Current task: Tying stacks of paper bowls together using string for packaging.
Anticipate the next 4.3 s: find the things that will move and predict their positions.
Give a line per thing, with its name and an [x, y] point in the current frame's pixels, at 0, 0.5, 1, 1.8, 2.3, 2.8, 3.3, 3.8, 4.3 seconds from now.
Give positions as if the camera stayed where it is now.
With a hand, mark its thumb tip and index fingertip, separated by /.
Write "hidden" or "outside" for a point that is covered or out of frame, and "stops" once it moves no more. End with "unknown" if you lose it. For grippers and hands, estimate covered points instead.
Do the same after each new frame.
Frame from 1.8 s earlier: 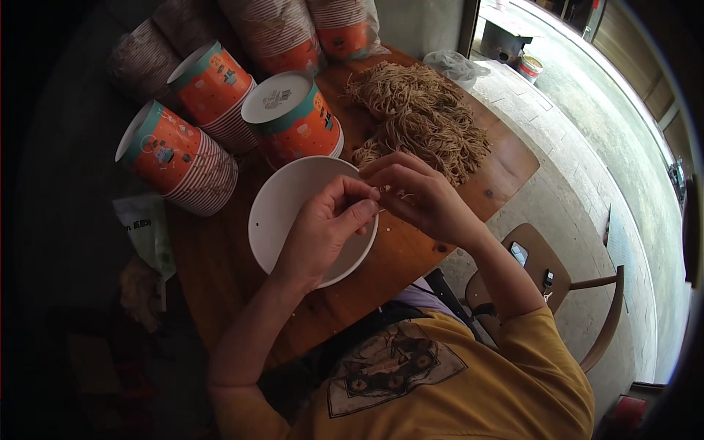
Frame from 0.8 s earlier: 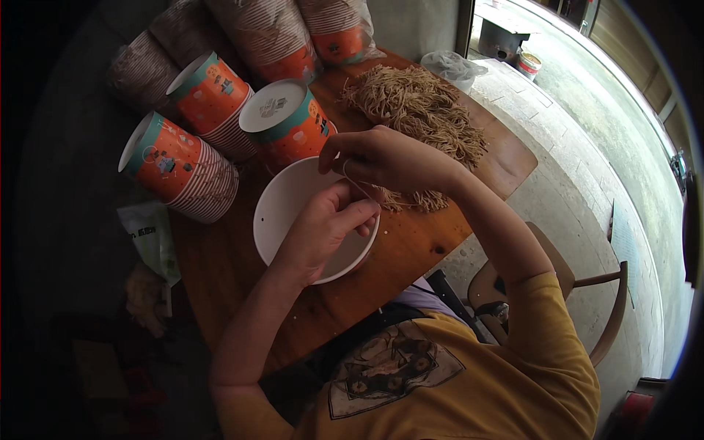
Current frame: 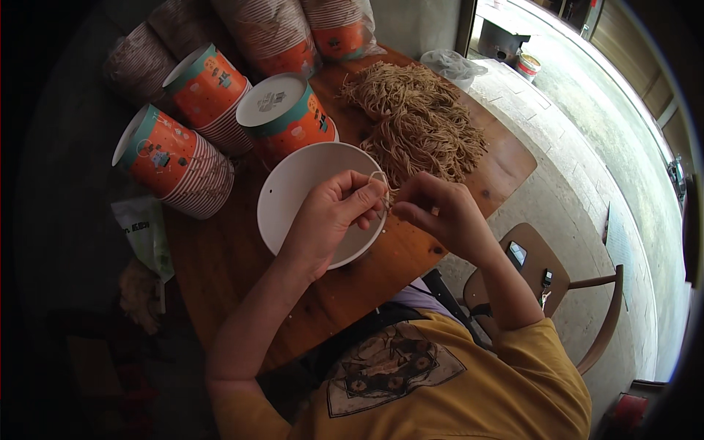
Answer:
single piece of tan string: [385, 191] [383, 187] [386, 194] [383, 211] [383, 214] [383, 217] [386, 215] [392, 209] [387, 213]
left hand: [378, 184]/[383, 189] [379, 186]/[385, 193] [381, 193]/[387, 195] [372, 205]/[371, 195] [372, 208]/[370, 198] [377, 207]/[377, 203] [386, 208]/[389, 207] [387, 207]/[391, 210] [390, 216]/[390, 203]
right hand: [397, 213]/[402, 202] [381, 226]/[387, 213] [393, 217]/[402, 211] [394, 210]/[393, 197] [395, 218]/[399, 209] [399, 216]/[401, 208] [393, 200]/[392, 196] [398, 217]/[406, 204] [394, 215]/[397, 224]

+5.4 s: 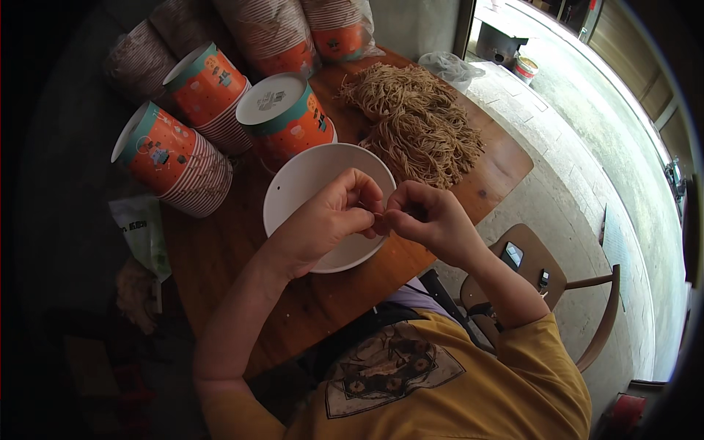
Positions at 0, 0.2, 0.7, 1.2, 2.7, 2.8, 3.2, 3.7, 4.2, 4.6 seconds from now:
single piece of tan string: [380, 214] [382, 217] [375, 211] [375, 215] [382, 219] [383, 219] [388, 222] [389, 228] [393, 222] [392, 223]
left hand: [376, 215]/[379, 198] [377, 212]/[379, 202] [391, 223]/[383, 197] [378, 221]/[378, 191] [373, 212]/[383, 208] [373, 212]/[382, 208] [393, 235]/[384, 202] [386, 243]/[384, 210] [388, 241]/[391, 206] [381, 223]/[386, 209]
right hand: [388, 218]/[391, 218] [387, 217]/[389, 219] [387, 210]/[385, 214] [385, 215]/[386, 218] [390, 219]/[393, 220] [391, 218]/[394, 220] [396, 218]/[398, 223] [398, 218]/[399, 225] [398, 226]/[400, 230] [396, 231]/[400, 229]

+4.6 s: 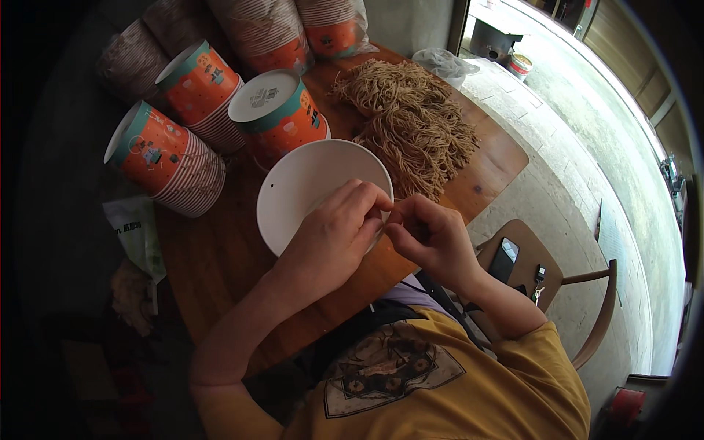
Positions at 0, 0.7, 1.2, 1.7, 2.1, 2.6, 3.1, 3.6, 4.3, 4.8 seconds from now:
orange paper bowl with white interior: [324, 203] [329, 206] [330, 204] [330, 206] [338, 207] [342, 205] stops
single piece of tan string: [387, 219] [388, 228] [391, 220] [389, 220] [405, 217] [409, 205] [403, 198] [407, 217] [404, 233] [406, 231]
left hand: [376, 219]/[382, 205] [387, 226]/[391, 221] [393, 219]/[390, 216] [383, 205]/[386, 206] [402, 211]/[408, 215] [404, 206]/[410, 206] [404, 205]/[405, 206] [406, 215]/[397, 206] [403, 216]/[395, 208] [401, 229]/[398, 212]
right hand: [391, 228]/[396, 225] [390, 213]/[392, 214] [392, 205]/[389, 205] [397, 217]/[391, 209] [386, 191]/[381, 183] [417, 222]/[422, 217] [398, 237]/[405, 226] [419, 208]/[419, 197] [410, 229]/[418, 219] [410, 226]/[421, 216]

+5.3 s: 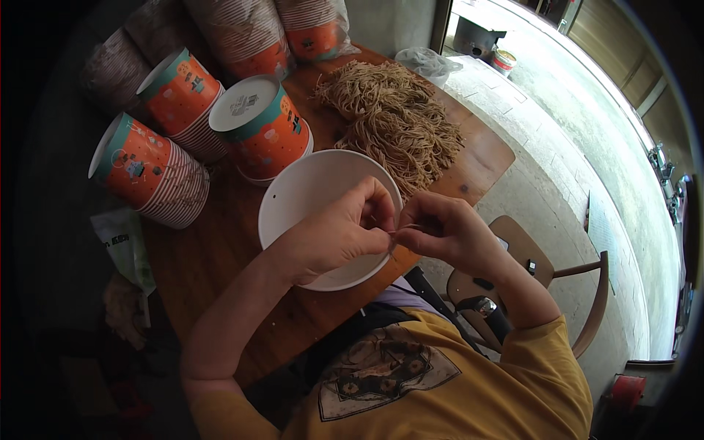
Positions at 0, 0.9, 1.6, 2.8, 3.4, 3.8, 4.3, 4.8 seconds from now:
left hand: [388, 243]/[389, 217] [390, 233]/[390, 223] [389, 247]/[384, 238] [387, 241]/[382, 234] [388, 231]/[391, 196] [393, 229]/[389, 191] [392, 229]/[391, 195] [394, 234]/[394, 204]
right hand: [399, 239]/[405, 232] [395, 237]/[397, 235] [397, 246]/[402, 240] [403, 249]/[408, 244] [402, 237]/[410, 226] [408, 238]/[403, 226] [409, 218]/[406, 227] [405, 234]/[409, 223]

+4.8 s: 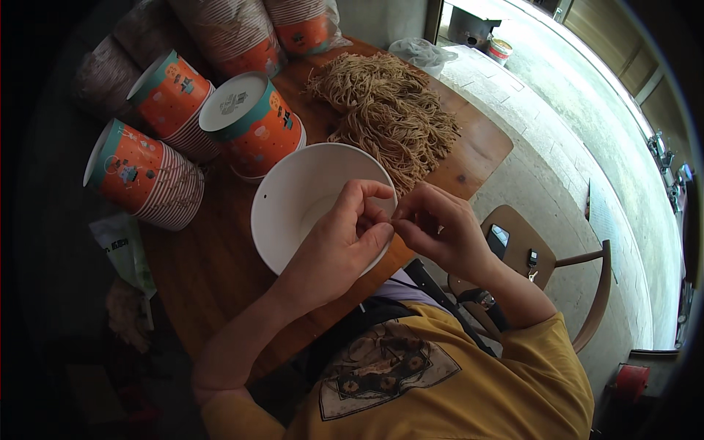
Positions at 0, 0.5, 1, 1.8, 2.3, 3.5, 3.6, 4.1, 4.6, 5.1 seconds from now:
orange paper bowl with white interior: [323, 213] [324, 214] [325, 215] [324, 215] [328, 215] [279, 218] [276, 214] [241, 213] [237, 212] [234, 214]
single piece of tan string: [393, 221] [394, 225] [392, 228] [396, 227] [398, 232] [312, 264] [294, 262] [254, 217] [252, 183] [271, 200]
left hand: [388, 228]/[387, 198] [385, 229]/[384, 201] [376, 223]/[375, 217] [382, 220]/[380, 214] [388, 246]/[376, 234] [274, 272]/[273, 264] [254, 266]/[254, 263] [177, 224]/[187, 220] [250, 261]/[247, 248] [267, 243]/[266, 218]
right hand: [399, 228]/[404, 217] [402, 225]/[404, 213] [405, 228]/[405, 223] [401, 239]/[405, 219] [421, 232]/[421, 216] [357, 252]/[335, 256] [349, 247]/[327, 252] [443, 182]/[406, 182] [409, 71]/[363, 85] [300, 237]/[301, 234]

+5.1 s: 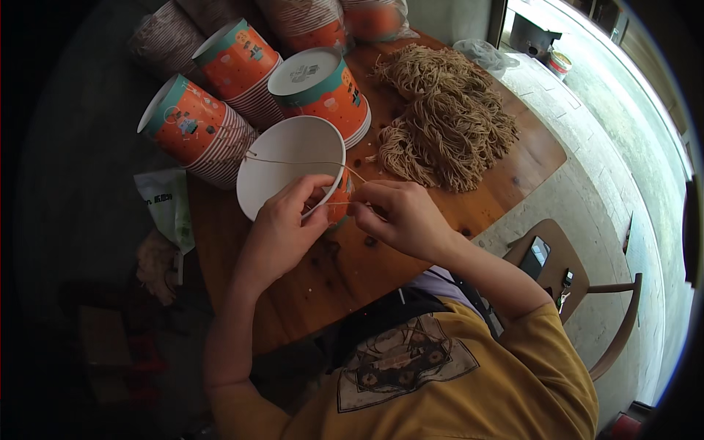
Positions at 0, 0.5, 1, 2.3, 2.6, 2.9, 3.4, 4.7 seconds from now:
single piece of tan string: [336, 166] [334, 165] [330, 164] [323, 160] [334, 164] [333, 172] [345, 183] [350, 179]
left hand: [325, 207]/[327, 183] [322, 207]/[327, 181] [324, 205]/[328, 181] [332, 188]/[332, 189] [325, 172]/[325, 174] [337, 165]/[340, 164] [344, 183]/[356, 175] [349, 178]/[359, 180]
right hand: [358, 206]/[359, 204] [357, 204]/[355, 199] [352, 198]/[347, 193] [349, 197]/[348, 192] [371, 212]/[375, 205] [349, 181]/[352, 173] [333, 166]/[341, 159] [368, 181]/[374, 168]

